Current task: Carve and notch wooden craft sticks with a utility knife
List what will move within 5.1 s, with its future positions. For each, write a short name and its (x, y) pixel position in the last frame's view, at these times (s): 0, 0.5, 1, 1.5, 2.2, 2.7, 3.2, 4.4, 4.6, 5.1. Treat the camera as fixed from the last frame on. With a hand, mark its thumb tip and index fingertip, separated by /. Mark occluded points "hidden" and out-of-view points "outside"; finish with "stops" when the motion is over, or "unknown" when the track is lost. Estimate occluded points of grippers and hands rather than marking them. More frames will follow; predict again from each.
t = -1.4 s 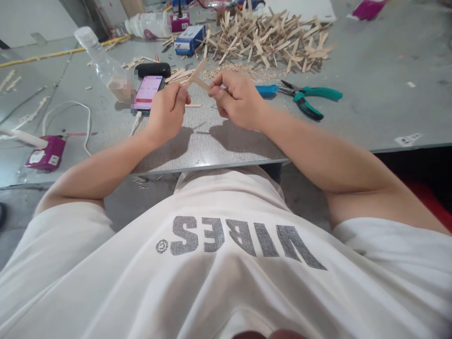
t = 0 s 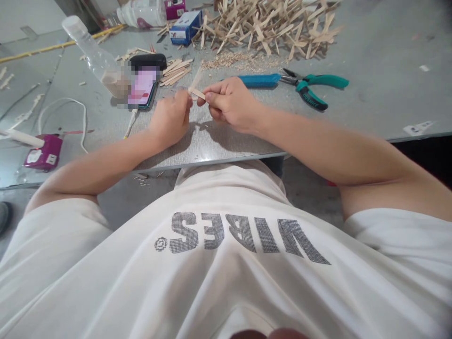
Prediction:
wooden craft stick: (195, 80) (212, 75) (210, 93) (202, 96) (196, 65) (204, 73) (202, 74) (201, 68) (200, 70) (203, 77)
wooden craft stick: (200, 94) (201, 86) hidden hidden (195, 121) (199, 91) (199, 91) (205, 83) (204, 85) (203, 91)
left hand: (193, 113)/(188, 109) (204, 94)/(198, 101) (209, 104)/(200, 114) (210, 103)/(197, 110) (197, 83)/(185, 96) (204, 90)/(199, 101) (207, 90)/(195, 102) (201, 88)/(193, 97) (203, 89)/(192, 100) (199, 99)/(195, 107)
right hand: (191, 93)/(199, 106) (196, 89)/(204, 100) (201, 102)/(206, 106) (195, 108)/(197, 94) (192, 127)/(194, 131) (194, 96)/(207, 106) (193, 82)/(207, 99) (196, 85)/(210, 99) (199, 86)/(210, 98) (203, 94)/(206, 102)

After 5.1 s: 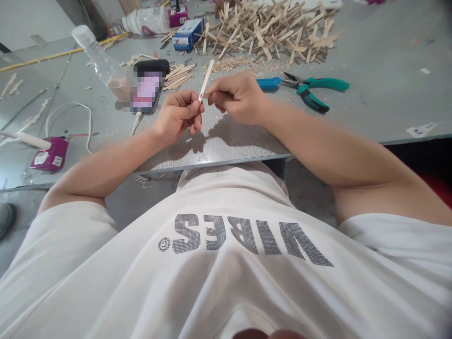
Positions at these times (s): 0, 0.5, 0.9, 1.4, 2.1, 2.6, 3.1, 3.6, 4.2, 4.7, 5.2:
wooden craft stick: (206, 82) (210, 84) (210, 88) (211, 84) (207, 79) (170, 53) (205, 69) (204, 68) (203, 70) (204, 68) (204, 72)
wooden craft stick: (206, 95) (203, 98) (201, 98) (200, 94) (197, 86) (204, 75) (197, 79) (196, 86) (192, 90) (197, 81) (196, 97)
left hand: (202, 102)/(198, 110) (210, 103)/(203, 115) (209, 103)/(203, 116) (213, 100)/(203, 113) (202, 102)/(196, 111) (179, 58)/(174, 81) (204, 88)/(197, 101) (202, 89)/(199, 102) (208, 89)/(197, 104) (200, 91)/(199, 100) (204, 89)/(197, 99)
right hand: (206, 98)/(209, 105) (200, 100)/(208, 110) (206, 102)/(210, 110) (201, 94)/(205, 61) (191, 87)/(217, 107) (203, 89)/(220, 104) (200, 87)/(208, 97) (200, 94)/(209, 102) (194, 107)/(207, 115) (198, 97)/(212, 107) (204, 93)/(222, 102)

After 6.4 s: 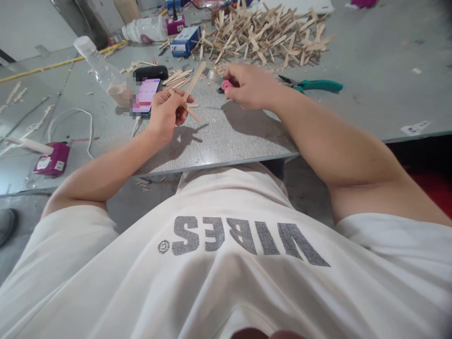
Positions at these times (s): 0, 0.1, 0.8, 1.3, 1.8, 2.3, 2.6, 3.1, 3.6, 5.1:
wooden craft stick: (194, 82) (193, 82) (202, 85) (207, 85) (205, 87) (205, 86) (205, 87) (203, 85) (202, 86) (204, 89)
wooden craft stick: (185, 105) (186, 105) (193, 107) (195, 109) (195, 109) (197, 111) (196, 110) (194, 109) (194, 110) (195, 113)
pink folding utility knife: (227, 86) (227, 76) (208, 97) (208, 96) (208, 97) (208, 97) (207, 98) (210, 97) (208, 98) (222, 125)
left hand: (186, 97)/(181, 100) (188, 96)/(182, 100) (199, 98)/(193, 106) (202, 101)/(193, 108) (205, 102)/(193, 109) (202, 104)/(193, 110) (202, 103)/(193, 109) (199, 100)/(191, 106) (196, 102)/(189, 108) (200, 103)/(191, 109)
right hand: (223, 94)/(228, 89) (218, 84)/(226, 80) (192, 95)/(209, 106) (189, 88)/(207, 104) (192, 98)/(207, 107) (194, 95)/(207, 107) (190, 96)/(206, 107) (193, 97)/(205, 105) (192, 100)/(203, 111) (192, 103)/(206, 110)

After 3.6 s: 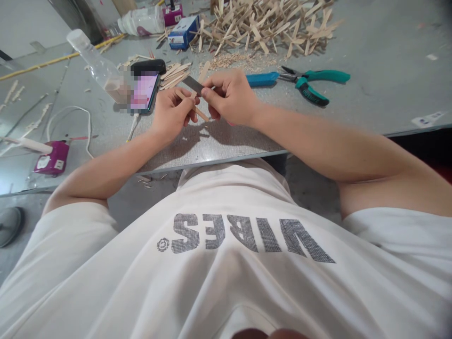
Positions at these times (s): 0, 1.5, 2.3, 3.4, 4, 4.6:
wooden craft stick: (201, 80) (202, 83) (205, 86) (205, 85) (204, 87) (204, 89)
wooden craft stick: (193, 105) (194, 108) (195, 112) (197, 111) (196, 111) (196, 115)
pink folding utility knife: (206, 92) (221, 120) (225, 121) (227, 121) (223, 124) hidden
left hand: (195, 98)/(187, 103) (199, 98)/(189, 105) (201, 104)/(193, 111) stops
right hand: (190, 94)/(201, 106) (190, 98)/(205, 105) (192, 104)/(202, 108) (193, 101)/(206, 106) (192, 106)/(203, 109) unknown

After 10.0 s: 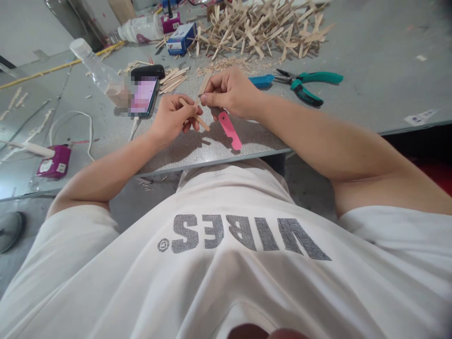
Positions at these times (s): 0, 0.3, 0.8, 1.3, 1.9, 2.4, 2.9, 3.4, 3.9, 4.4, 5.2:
wooden craft stick: (203, 89) (200, 91) (197, 89) (196, 88) (189, 81) (199, 95) (169, 86) (182, 115) (176, 124) (176, 122) (204, 118)
wooden craft stick: (196, 116) (195, 115) (197, 107) (196, 108) (197, 96) (192, 102) (199, 84) (208, 89) (204, 118) (194, 83) hidden
pink folding utility knife: (225, 120) (224, 120) (252, 106) hidden hidden hidden hidden (248, 105) (248, 105) (248, 105) hidden
left hand: (197, 110)/(197, 115) (198, 108)/(197, 114) (200, 102)/(193, 111) (195, 100)/(193, 109) (188, 97)/(187, 107) (193, 110)/(192, 121) (177, 88)/(170, 102) (168, 121)/(170, 119) (164, 131)/(161, 125) (160, 129)/(165, 124) (202, 116)/(204, 125)
right hand: (190, 107)/(204, 106) (189, 111)/(203, 108) (220, 94)/(228, 92) (193, 118)/(202, 118) (195, 103)/(198, 112) (189, 108)/(202, 118) (191, 87)/(210, 105) (217, 91)/(217, 95) (213, 119)/(214, 117) (200, 82)/(203, 79) (210, 117)/(213, 116)

